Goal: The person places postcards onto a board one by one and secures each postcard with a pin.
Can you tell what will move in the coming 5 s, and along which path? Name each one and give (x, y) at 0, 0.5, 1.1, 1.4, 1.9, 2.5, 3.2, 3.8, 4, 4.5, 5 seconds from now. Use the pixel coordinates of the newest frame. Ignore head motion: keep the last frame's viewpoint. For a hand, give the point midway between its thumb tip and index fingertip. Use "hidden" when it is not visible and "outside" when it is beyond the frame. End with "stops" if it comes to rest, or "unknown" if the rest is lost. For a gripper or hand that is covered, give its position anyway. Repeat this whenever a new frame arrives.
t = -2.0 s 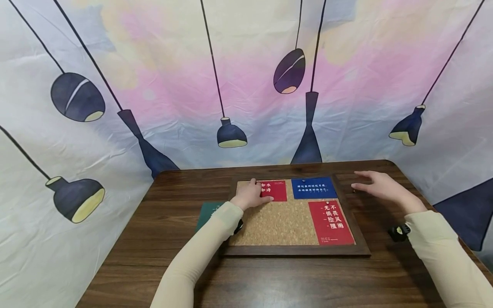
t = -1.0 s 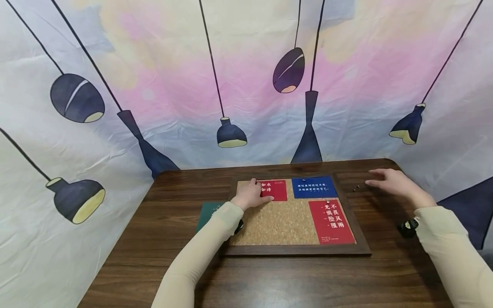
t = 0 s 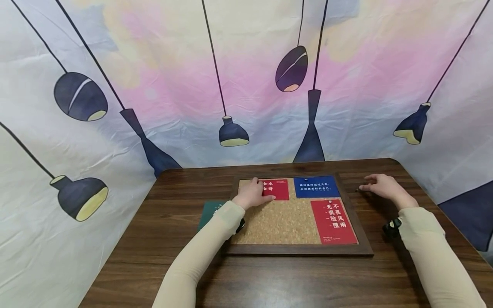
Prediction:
small metal thumbtack: (360, 187) (359, 186) (359, 185) (359, 184) (360, 185) (360, 185) (358, 181) (342, 166) (333, 164) (309, 160) (295, 164)
right hand: (359, 182) (357, 183) (355, 187) (354, 186) (355, 186) (355, 186) (354, 180) (337, 164) (327, 161) (305, 158) (290, 163)

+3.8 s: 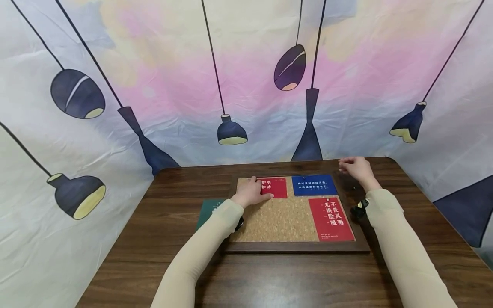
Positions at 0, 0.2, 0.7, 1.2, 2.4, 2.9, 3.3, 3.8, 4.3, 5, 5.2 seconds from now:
small metal thumbtack: (340, 164) (330, 162) (307, 159) (293, 162) (283, 184) (283, 185) (283, 184) (284, 184) (283, 187) stops
right hand: (335, 162) (325, 160) (303, 156) (288, 162) (278, 185) (277, 185) (278, 185) (278, 185) (276, 187) stops

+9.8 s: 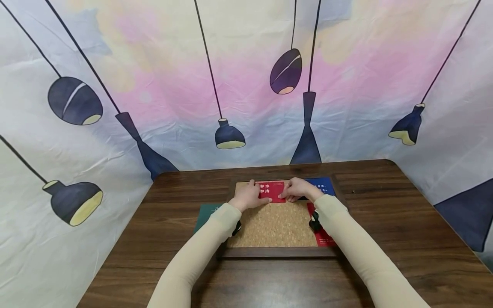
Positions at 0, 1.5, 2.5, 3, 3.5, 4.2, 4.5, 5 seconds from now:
green postcard with white text: (206, 219) (206, 219) (206, 219) (206, 219) (209, 223) (208, 224) (206, 215) (204, 200)
left hand: (258, 196) (258, 197) (214, 196) (197, 201) (201, 210) (199, 211) (193, 203) (183, 186)

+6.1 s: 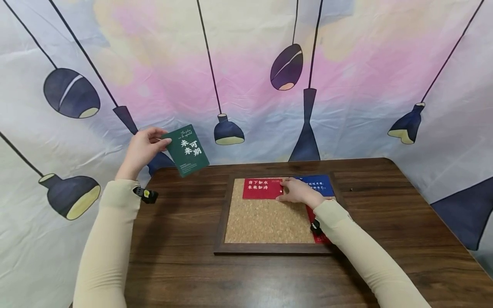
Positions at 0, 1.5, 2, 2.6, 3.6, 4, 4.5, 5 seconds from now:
green postcard with white text: (186, 151) (250, 156) (250, 163) (257, 186) (269, 210) (272, 218) stops
left hand: (163, 136) (231, 138) (231, 146) (241, 168) (255, 191) (259, 199) (258, 204) (259, 205)

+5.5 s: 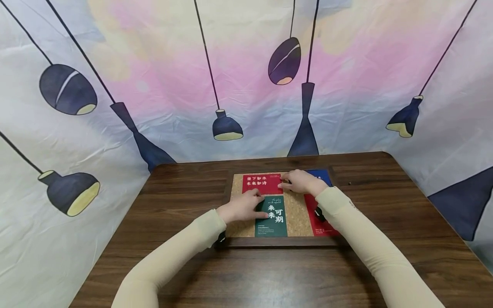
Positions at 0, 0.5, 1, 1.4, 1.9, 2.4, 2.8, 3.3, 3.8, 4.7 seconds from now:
right hand: (273, 184) (273, 185) (276, 185) (294, 173) (329, 174) (350, 178) (347, 180) (346, 182) stops

